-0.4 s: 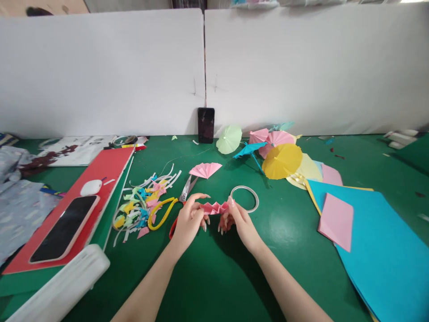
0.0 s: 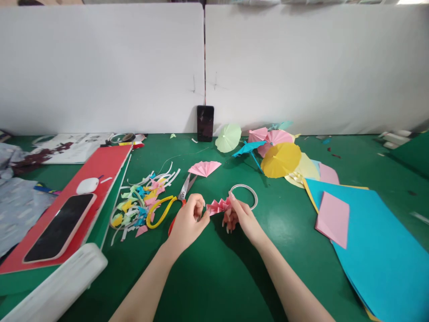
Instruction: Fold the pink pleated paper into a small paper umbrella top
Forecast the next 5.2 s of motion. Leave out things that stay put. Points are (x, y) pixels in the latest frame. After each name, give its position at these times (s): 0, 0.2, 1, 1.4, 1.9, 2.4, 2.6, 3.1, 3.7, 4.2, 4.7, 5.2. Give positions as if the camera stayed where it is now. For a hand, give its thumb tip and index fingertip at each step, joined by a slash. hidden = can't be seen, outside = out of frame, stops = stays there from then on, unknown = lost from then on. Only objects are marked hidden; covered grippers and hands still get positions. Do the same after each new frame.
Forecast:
pink pleated paper circle: (219, 207) (220, 209) (213, 207) (214, 207) (220, 222) (221, 243) (221, 247) (214, 250) (223, 253) (224, 251) (227, 252) (228, 250)
left hand: (207, 211)/(206, 207) (208, 214)/(214, 214) (211, 217)/(213, 198) (209, 218)/(209, 196) (213, 235)/(209, 204) (213, 263)/(202, 222) (214, 265)/(210, 226) (197, 258)/(201, 236) (224, 258)/(226, 227) (223, 259)/(220, 226) (221, 258)/(230, 233) (224, 256)/(232, 231)
right hand: (230, 193)/(229, 217) (231, 192)/(228, 218) (222, 209)/(220, 199) (230, 216)/(218, 204) (231, 227)/(228, 208) (233, 245)/(220, 232) (229, 253)/(221, 231) (216, 269)/(206, 235) (221, 283)/(215, 233) (222, 283)/(223, 226) (241, 227)/(237, 205) (242, 200)/(241, 206)

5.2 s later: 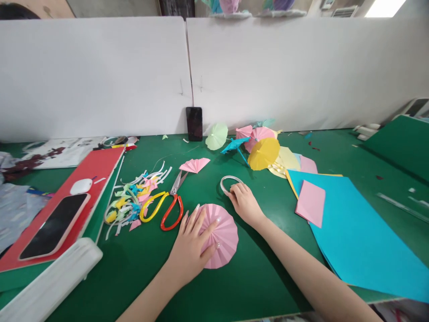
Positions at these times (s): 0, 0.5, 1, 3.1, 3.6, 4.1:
thin white tape roll: (233, 187) (232, 194) (235, 182) (191, 133) (178, 139) (156, 142)
left hand: (213, 241)/(220, 219) (201, 219)/(205, 201) (221, 250)/(227, 225) unknown
right hand: (228, 192)/(228, 197) (225, 203)/(223, 200) (234, 177)/(232, 180) (196, 121)/(187, 126) (179, 132)/(174, 137) (155, 156)/(138, 145)

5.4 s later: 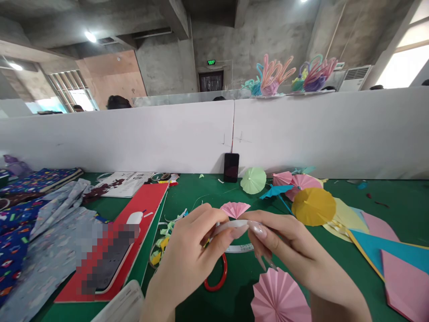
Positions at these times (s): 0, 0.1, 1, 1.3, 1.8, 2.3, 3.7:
thin white tape roll: (235, 236) (236, 236) (287, 193) (290, 185) (249, 201) (230, 221) (252, 208)
left hand: (230, 224)/(228, 236) (227, 218)/(226, 235) (209, 208)/(214, 202) (226, 213)/(191, 165) (258, 227)/(264, 213) (254, 230)/(254, 237) (231, 209)/(234, 197)
right hand: (252, 227)/(231, 231) (254, 226)/(235, 234) (307, 177)/(297, 186) (307, 176)/(301, 182) (266, 187)/(253, 189) (243, 219)/(229, 211) (245, 224)/(262, 255)

